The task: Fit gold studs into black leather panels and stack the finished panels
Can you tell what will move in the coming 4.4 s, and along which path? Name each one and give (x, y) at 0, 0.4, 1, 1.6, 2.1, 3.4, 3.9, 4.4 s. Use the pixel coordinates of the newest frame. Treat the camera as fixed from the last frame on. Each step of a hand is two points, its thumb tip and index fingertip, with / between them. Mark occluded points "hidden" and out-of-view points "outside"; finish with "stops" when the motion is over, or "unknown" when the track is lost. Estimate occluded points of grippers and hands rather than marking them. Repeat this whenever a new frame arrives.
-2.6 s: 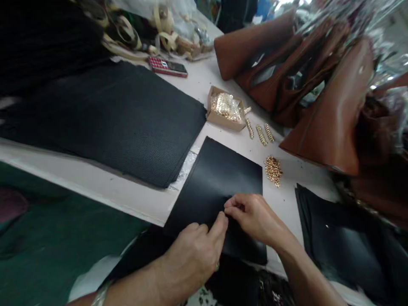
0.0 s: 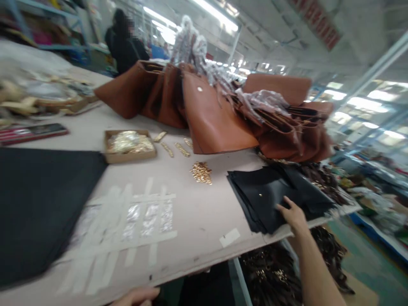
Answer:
black leather panel: (41, 206) (41, 206) (41, 206) (35, 238) (59, 282) hidden (159, 226) (162, 230)
handful of gold studs: hidden (131, 289) outside outside hidden hidden hidden hidden
right hand: (288, 195)/(289, 189) (222, 232)/(222, 218) outside (48, 232)/(48, 239) (66, 267)/(68, 269) unknown

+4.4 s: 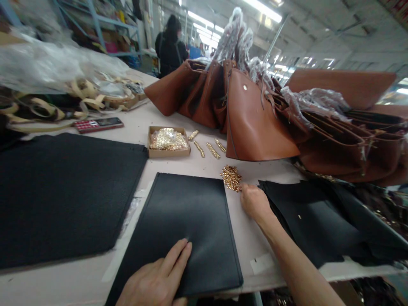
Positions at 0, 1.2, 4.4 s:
black leather panel: (185, 235) (170, 239) (326, 227)
left hand: (163, 291)/(189, 248) (192, 297)/(192, 258) (150, 304)/(170, 259)
right hand: (246, 192)/(241, 191) (192, 242)/(183, 251) (316, 253)/(322, 245)

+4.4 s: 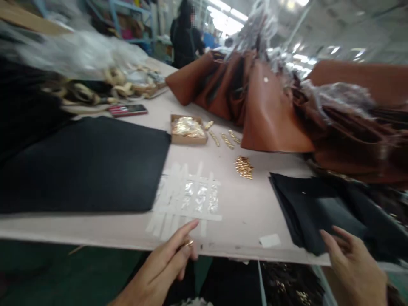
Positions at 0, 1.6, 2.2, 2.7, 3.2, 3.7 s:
black leather panel: (99, 166) (99, 166) (99, 166) (91, 179) (120, 232) (169, 246)
handful of gold studs: (188, 243) hidden hidden hidden outside (103, 300)
left hand: (179, 250)/(191, 223) (66, 269)/(97, 230) (48, 257)/(90, 239) (48, 267)/(78, 258) (89, 268)/(103, 258) (142, 283)/(150, 275)
right hand: (313, 233)/(319, 229) (104, 255)/(89, 268) (71, 258)/(51, 273) (116, 177)/(111, 179) (157, 221)/(145, 225) (180, 236)/(183, 225)

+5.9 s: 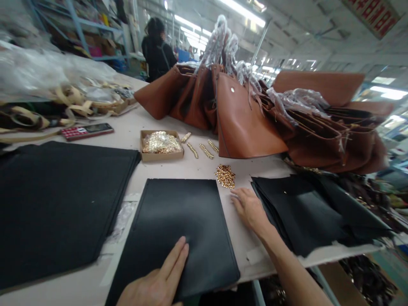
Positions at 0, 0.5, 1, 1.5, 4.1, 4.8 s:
black leather panel: hidden hidden (186, 240) (180, 235) (307, 215) (307, 215)
right hand: (233, 199)/(228, 194) (235, 190)/(233, 194) (227, 195)/(227, 196) (185, 246)/(183, 254) (309, 196)/(319, 190) outside

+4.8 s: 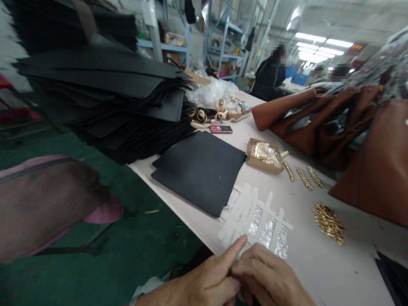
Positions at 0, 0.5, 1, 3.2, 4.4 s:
black leather panel: (203, 170) (201, 171) (206, 218) hidden (273, 236)
left hand: (239, 283)/(243, 238) (185, 219)/(194, 218) (190, 223)/(192, 219) unknown
right hand: (245, 279)/(231, 279) (217, 171)/(215, 174) (228, 222)/(226, 230) (342, 239)/(335, 237) (280, 252)/(276, 256)

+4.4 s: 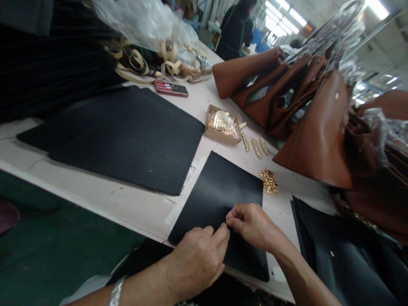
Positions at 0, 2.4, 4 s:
black leather panel: (226, 208) (372, 277) hidden
left hand: (227, 264)/(230, 234) (218, 262)/(220, 217) (105, 203)/(117, 177)
right hand: (231, 221)/(228, 226) (291, 264)/(285, 248) (136, 176)/(132, 181)

